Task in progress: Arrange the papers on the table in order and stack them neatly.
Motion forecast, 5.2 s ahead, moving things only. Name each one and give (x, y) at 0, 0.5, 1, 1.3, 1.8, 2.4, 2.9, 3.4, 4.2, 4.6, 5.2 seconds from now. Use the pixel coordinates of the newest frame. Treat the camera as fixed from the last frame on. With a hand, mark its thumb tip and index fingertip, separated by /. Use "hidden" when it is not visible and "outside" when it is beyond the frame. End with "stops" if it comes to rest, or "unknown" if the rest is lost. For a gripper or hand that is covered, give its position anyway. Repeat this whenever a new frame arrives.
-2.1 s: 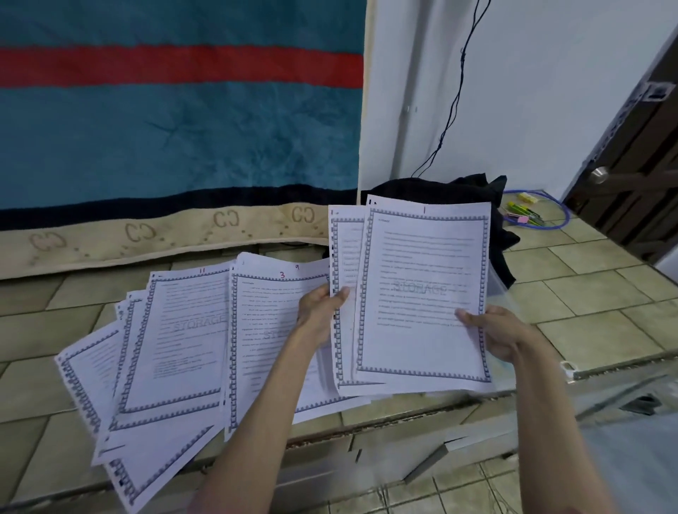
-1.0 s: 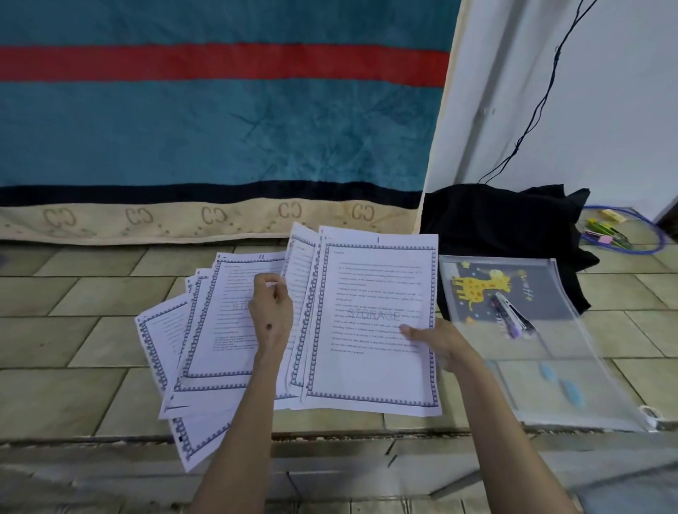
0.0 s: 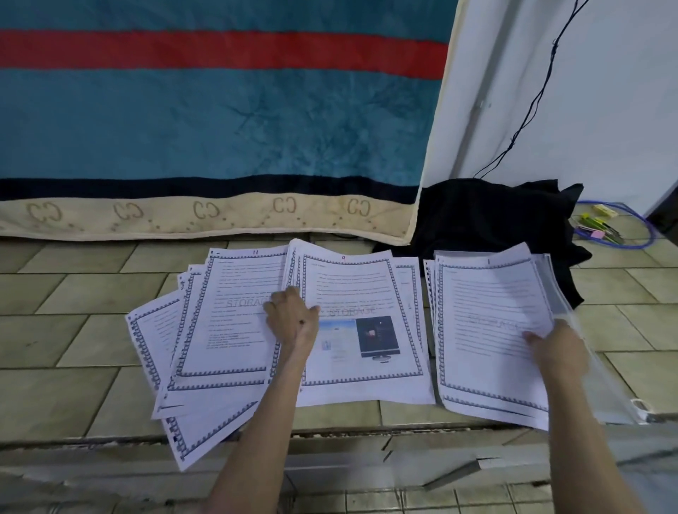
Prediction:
sheet 9 with monitor picture: (355, 318) (351, 319) (402, 303) (388, 301) (388, 315) (402, 316) (398, 311) (397, 318) (389, 294) (387, 310) (432, 301)
sheet 8 with memory card pictures: hidden hidden (335, 320) (335, 320) (371, 311) (375, 313) hidden hidden hidden hidden hidden
sheet 15 with blue pictures: hidden hidden hidden hidden (328, 317) (358, 324) hidden hidden hidden hidden hidden
sheet 13 with printer pictures: hidden hidden hidden hidden hidden hidden (335, 333) (365, 314) hidden hidden hidden
sheet 14 with flash drive pictures: hidden hidden hidden hidden hidden hidden hidden hidden (317, 318) (291, 319) (287, 315)
left hand: (315, 304)/(295, 291) (304, 308)/(303, 302) (280, 302)/(276, 294) (301, 317)/(282, 312) (313, 299)/(305, 294) (353, 297)/(344, 288) (318, 308)/(332, 310) (357, 286)/(368, 288) (309, 292)/(328, 296) (283, 307)/(270, 309) (277, 303)/(262, 299)
right hand: (527, 340)/(551, 337) (297, 309)/(324, 290) (430, 294)/(416, 278) (399, 299)/(387, 285) (390, 287)/(387, 251) (360, 271)/(361, 279) (349, 307)/(358, 318) (356, 283)/(357, 277) (329, 298)/(336, 308) (389, 285)/(405, 285) (440, 266)/(462, 262)

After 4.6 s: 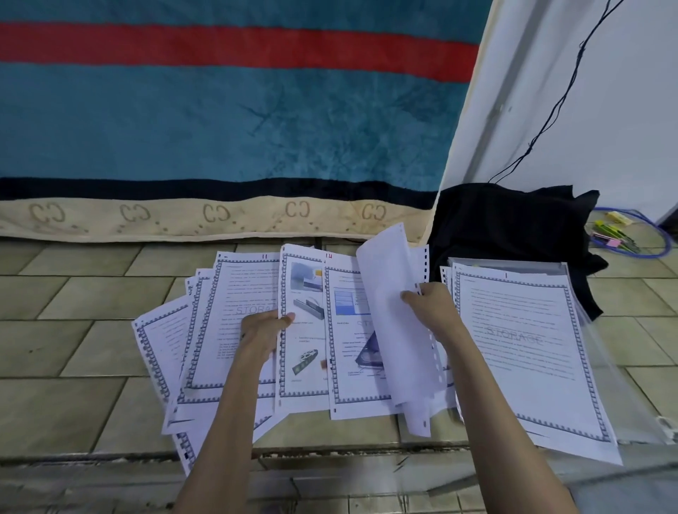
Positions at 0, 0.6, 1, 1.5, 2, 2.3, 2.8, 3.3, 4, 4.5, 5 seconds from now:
stack of text pages topped by page 1: (521, 347) (521, 347) (521, 347) (521, 347) (521, 347) (528, 354) (497, 297) (409, 240) (512, 316) (527, 341) (527, 341)
sheet 4 with hard drive picture: (366, 334) (366, 334) (372, 337) (291, 238) (394, 292) (383, 335) (376, 327) hidden hidden hidden hidden
sheet 9 with monitor picture: (408, 323) (455, 315) (425, 317) (394, 312) (391, 316) stops
text sheet numbered 11: (244, 320) (244, 320) (244, 320) (244, 320) (244, 320) (244, 320) (244, 320) (244, 320) (244, 320) (244, 320) (231, 327)
left hand: (295, 316)/(281, 316) (290, 311)/(274, 307) (345, 317)/(313, 306) (244, 203)/(239, 197) (339, 265)/(332, 268) (331, 307)/(322, 314) (328, 300)/(316, 294) (358, 260)/(351, 246) (484, 335)/(455, 298) (300, 286)/(295, 275) (203, 315)/(208, 318)
right hand: (407, 296)/(427, 297) (462, 277)/(489, 275) (423, 288)/(443, 286) (333, 299)/(354, 272) (550, 342)/(588, 342) (528, 360)/(579, 369) (524, 300)/(522, 296) (444, 262)/(458, 240) (575, 324)/(603, 285) (458, 280)/(455, 274) (224, 277)/(239, 277)

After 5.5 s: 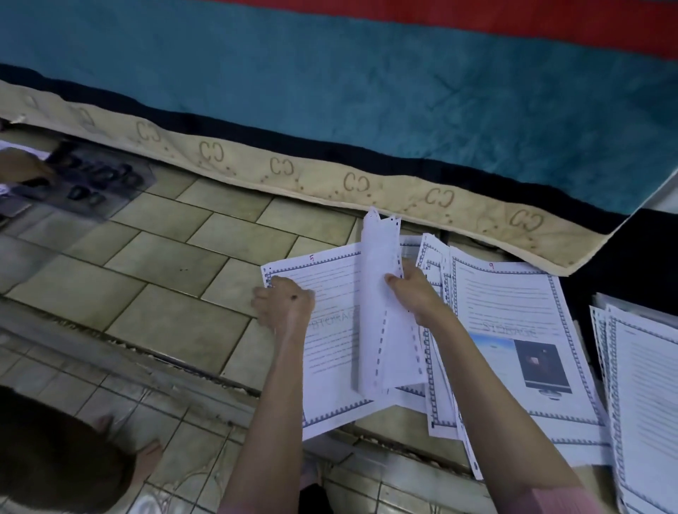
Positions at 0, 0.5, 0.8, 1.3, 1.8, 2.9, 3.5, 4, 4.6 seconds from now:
stack of text pages topped by page 1: (651, 403) (651, 403) (651, 403) (651, 403) (638, 410) (488, 325) (534, 240) (499, 287) (494, 287)
text sheet numbered 5: (334, 334) (351, 213) (528, 209) (555, 366) (527, 375) hidden hidden hidden hidden
text sheet numbered 11: (383, 307) (358, 302) (355, 300) stops
left hand: (307, 291)/(278, 284) (322, 159)/(317, 156) (541, 70)/(511, 63) (491, 317)/(476, 322) (481, 325)/(464, 327) (501, 327)/(487, 303) (552, 290)/(540, 247) (506, 287)/(499, 260) (508, 311)/(486, 298)
right hand: (388, 272)/(386, 259) (358, 247)/(351, 262) (518, 237)/(481, 229) (673, 378)/(663, 387) outside (594, 363)/(609, 350) (668, 319)/outside (604, 334)/(624, 310) (573, 339)/(605, 327)

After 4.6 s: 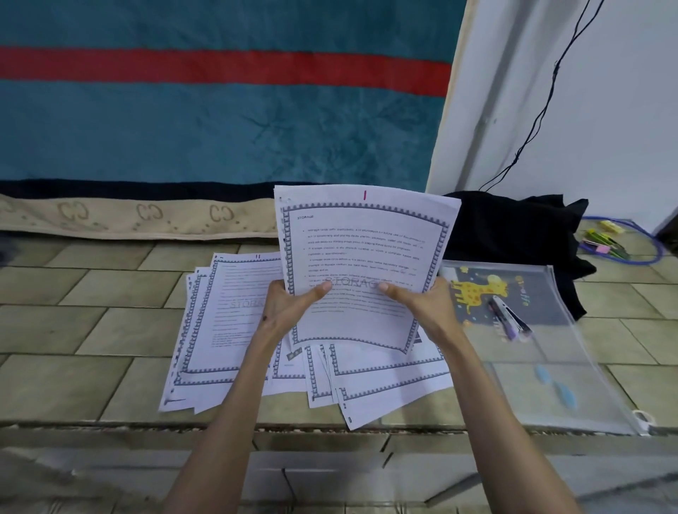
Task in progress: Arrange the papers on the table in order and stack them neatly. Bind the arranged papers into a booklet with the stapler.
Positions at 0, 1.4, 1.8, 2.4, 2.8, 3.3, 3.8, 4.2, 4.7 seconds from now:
stack of text pages topped by page 1: (358, 273) (365, 311) (374, 317) (370, 315) (370, 312) (370, 307) (370, 308) (376, 312) (307, 292)
small purple and silver stapler: (509, 317) (501, 301) (422, 167) (390, 153) (374, 155) (371, 172) (354, 187) (353, 195) (380, 257)
left hand: (332, 280)/(316, 275) (339, 269)/(343, 261) (349, 270)/(352, 259) (358, 257)/(346, 257) (354, 257)/(351, 252) (354, 257)/(353, 252) (360, 255)/(356, 247) (363, 256)/(346, 257) (285, 254)/(285, 251)
right hand: (380, 288)/(391, 271) (489, 298)/(496, 309) (412, 152)/(415, 156) (422, 114)/(393, 153) (392, 132)/(364, 153) (367, 135)/(369, 187) (369, 135)/(356, 191) (364, 142)/(351, 196) (390, 286)/(404, 295)

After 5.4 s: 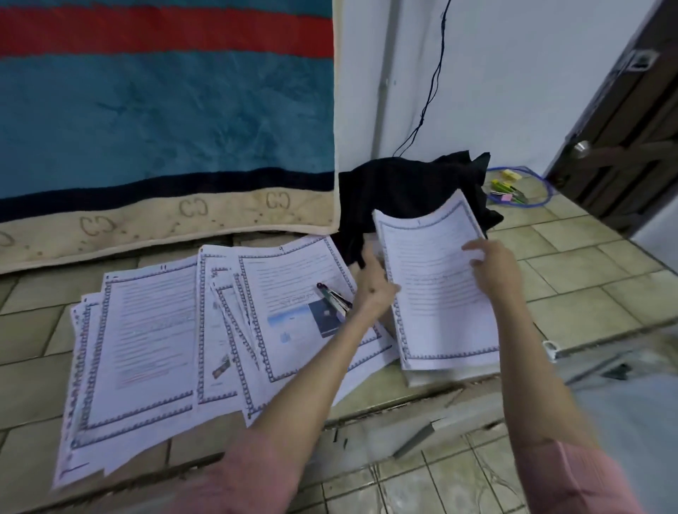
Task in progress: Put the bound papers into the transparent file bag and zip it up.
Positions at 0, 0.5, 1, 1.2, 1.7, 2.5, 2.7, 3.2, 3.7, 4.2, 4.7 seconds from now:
stack of text pages topped by page 1: (440, 286) (451, 300) stops
small purple and silver stapler: (335, 300) (335, 300) (326, 295) (365, 267) (393, 289) stops
sheet 8 with memory card pictures: hidden hidden hidden hidden hidden hidden hidden (96, 343) (48, 334) stops
sheet 13 with printer pictures: hidden hidden hidden hidden hidden hidden hidden (6, 387) outside stops
left hand: (396, 287)/(366, 244) (408, 307)/(406, 285) (288, 317)/(272, 293) (284, 326)/(268, 299) (228, 311)/(210, 299) (250, 302)/(234, 292) (240, 305)/(235, 297) (162, 321)/(120, 325) (171, 321)/(157, 325) (189, 326)/(179, 333) (193, 311)/(182, 317)
right hand: (480, 260)/(467, 244) (434, 291)/(444, 273) (327, 301)/(324, 280) (374, 283)/(370, 262) (285, 288)/(290, 277) (279, 296)/(286, 291) (272, 319)/(272, 300) (284, 321)/(289, 298) (205, 355)/(215, 323) (208, 350)/(238, 314) (217, 338)/(238, 304)

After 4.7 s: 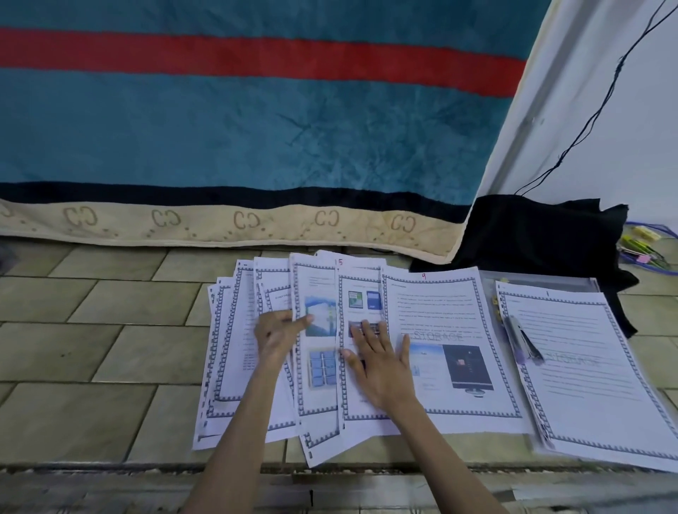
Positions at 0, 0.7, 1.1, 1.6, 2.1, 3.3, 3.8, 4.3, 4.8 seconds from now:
sheet 15 with blue pictures: (323, 339) (362, 333) (337, 339) stops
text sheet numbered 6: (275, 318) (275, 318) (278, 344) (270, 291) (358, 261) (423, 345) stops
left hand: (315, 316)/(301, 318) (346, 342)/(362, 324) (281, 321)/(286, 308) (224, 260)/(225, 256) (291, 217)/(296, 220) (273, 316)/(241, 314) (236, 324)/(241, 319) (245, 321)/(229, 310) (199, 318)/(188, 308)
right hand: (347, 351)/(354, 318) (350, 311)/(391, 270) (328, 317)/(342, 279) (324, 361)/(322, 335) (391, 270)/(392, 260) (447, 346)/(454, 343) (419, 319)/(444, 290) (308, 336)/(309, 316) (302, 343)/(303, 327)

